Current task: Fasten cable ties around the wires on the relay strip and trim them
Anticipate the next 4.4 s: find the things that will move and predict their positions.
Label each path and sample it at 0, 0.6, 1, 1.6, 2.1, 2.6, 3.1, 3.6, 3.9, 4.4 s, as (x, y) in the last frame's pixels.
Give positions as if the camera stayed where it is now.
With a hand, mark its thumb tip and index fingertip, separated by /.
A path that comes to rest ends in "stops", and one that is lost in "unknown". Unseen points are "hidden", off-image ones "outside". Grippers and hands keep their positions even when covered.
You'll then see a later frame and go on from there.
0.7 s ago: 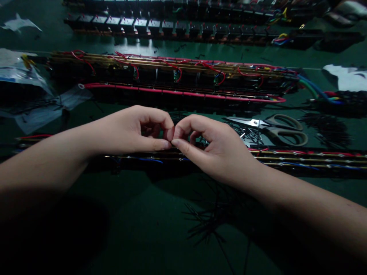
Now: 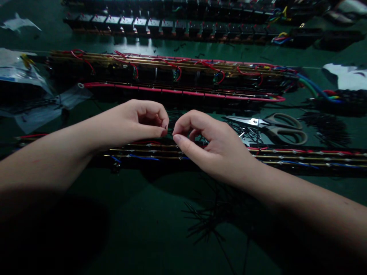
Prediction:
thin black cable tie: (169, 134) (168, 134) (167, 135) (162, 135) (163, 136) (162, 136) (162, 135) (162, 136) (162, 137) (162, 143)
left hand: (169, 133)/(165, 131) (168, 131)/(165, 129) (168, 131)/(165, 129) (166, 125)/(163, 124) (168, 136)/(164, 133) (165, 138)/(162, 134) (167, 136)/(162, 135) (166, 137)/(162, 134) (166, 136)/(161, 133) (170, 110)/(162, 117)
right hand: (177, 136)/(175, 138) (178, 139)/(175, 141) (178, 138)/(175, 141) (178, 138)/(175, 141) (178, 136)/(177, 139) (190, 121)/(184, 125) (209, 179)/(220, 183) (264, 70)/(274, 78) (259, 73)/(271, 80) (270, 61)/(298, 63)

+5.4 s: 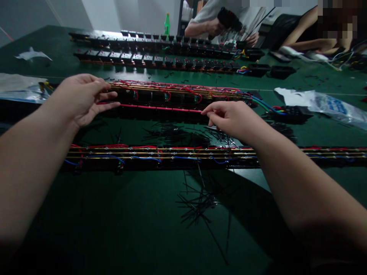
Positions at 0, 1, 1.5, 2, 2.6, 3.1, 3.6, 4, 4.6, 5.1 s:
long black relay strip with brass rails and red and blue wires: (199, 158) (199, 158) (199, 156) (209, 156) (223, 160) (225, 160) (225, 160) (226, 161) (224, 155) (225, 158)
thin black cable tie: hidden hidden hidden hidden hidden hidden (188, 192) (188, 177) (180, 151) (185, 135)
left hand: (122, 85)/(117, 94) (164, 140)/(161, 144) (134, 166)/(140, 150) (145, 160)/(144, 156) (158, 164)/(156, 158) (159, 164)/(160, 154) (161, 165)/(165, 155) (159, 165)/(165, 155) (174, 148)/(170, 156) (177, 148)/(170, 154)
right hand: (209, 116)/(202, 116) (206, 112)/(204, 112) (187, 161)/(186, 148) (196, 161)/(197, 154) (209, 163)/(207, 158) (206, 187)/(202, 194) (202, 191)/(202, 200) (192, 173)/(189, 180) (183, 153)/(181, 157) (187, 120)/(180, 125)

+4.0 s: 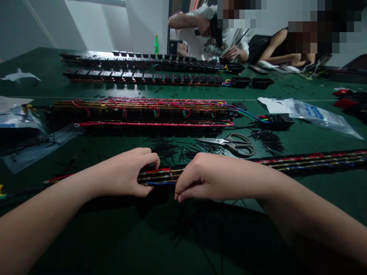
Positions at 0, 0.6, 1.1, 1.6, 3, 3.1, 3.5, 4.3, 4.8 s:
thin black cable tie: (177, 199) (168, 170) (172, 153) (175, 159) (179, 163) (179, 163) (174, 168) (172, 170) (175, 180)
left hand: (149, 185)/(155, 172) (162, 167)/(159, 175) (165, 167)/(158, 173) (165, 172)/(159, 178) (166, 176)/(169, 176) (165, 175)/(169, 176) (163, 173)/(169, 174) (165, 180)/(170, 181) (169, 187)/(172, 190)
right hand: (182, 194)/(179, 201) (171, 172)/(170, 175) (173, 138)/(166, 143) (175, 148)/(181, 141) (182, 148)/(183, 143) (182, 148)/(183, 144) (175, 156)/(177, 153) (175, 165)/(174, 165) (176, 167)/(174, 167)

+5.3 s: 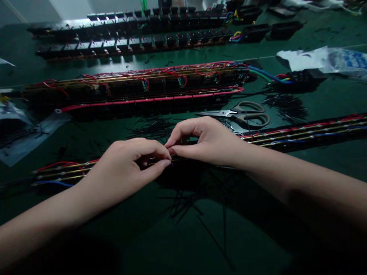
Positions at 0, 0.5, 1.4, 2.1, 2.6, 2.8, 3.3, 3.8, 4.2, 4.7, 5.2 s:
left hand: (166, 162)/(169, 162) (168, 158)/(150, 151) (168, 158)/(151, 151) (169, 157)/(154, 152) (168, 157)/(155, 153) (169, 156)/(156, 152) (169, 156)/(156, 153) (169, 157)/(167, 156) (167, 159)/(168, 156) (166, 160)/(166, 161) (164, 162)/(164, 165)
right hand: (172, 150)/(169, 149) (171, 157)/(167, 152) (172, 156)/(168, 155) (174, 157)/(168, 154) (174, 154)/(168, 153) (174, 154)/(169, 154) (173, 155)/(171, 156) (173, 155)/(172, 157) (173, 152)/(170, 153) (173, 152)/(171, 153) (177, 160)/(171, 157)

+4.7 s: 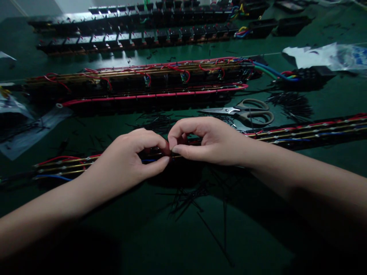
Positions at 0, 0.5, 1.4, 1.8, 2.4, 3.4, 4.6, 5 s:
thin black cable tie: (171, 153) (171, 158) (171, 164) (171, 165) (171, 166) (170, 163) (168, 161) (168, 161)
left hand: (168, 156)/(167, 158) (165, 159)/(166, 161) (169, 178)/(162, 182) (171, 191)/(162, 193) (173, 184)/(166, 188) (170, 181)/(162, 188) (130, 163)/(130, 147) (131, 166)/(134, 152)
right hand: (175, 148)/(173, 149) (179, 157)/(173, 154) (173, 161)/(170, 159) (178, 158)/(170, 158) (177, 159)/(168, 158) (177, 159)/(168, 157) (175, 159)/(167, 159) (174, 165)/(167, 164)

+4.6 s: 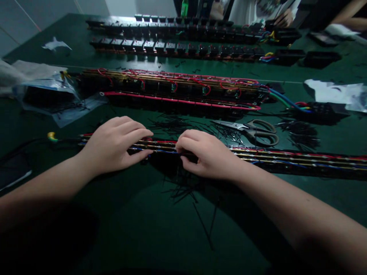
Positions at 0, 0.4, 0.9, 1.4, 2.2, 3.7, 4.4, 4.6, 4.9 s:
thin black cable tie: hidden hidden hidden (176, 191) (156, 147) (148, 139) (146, 143) stops
left hand: (148, 150)/(150, 138) (148, 153)/(151, 143) (149, 152)/(151, 141) (150, 152)/(152, 141) (149, 144)/(153, 133) (144, 135)/(148, 137) (144, 132)/(147, 135) stops
right hand: (184, 155)/(178, 154) (183, 159)/(178, 157) (183, 187)/(190, 180) (180, 191)/(178, 195) (156, 149)/(160, 154) (146, 142)/(149, 139) (148, 152)/(145, 153) stops

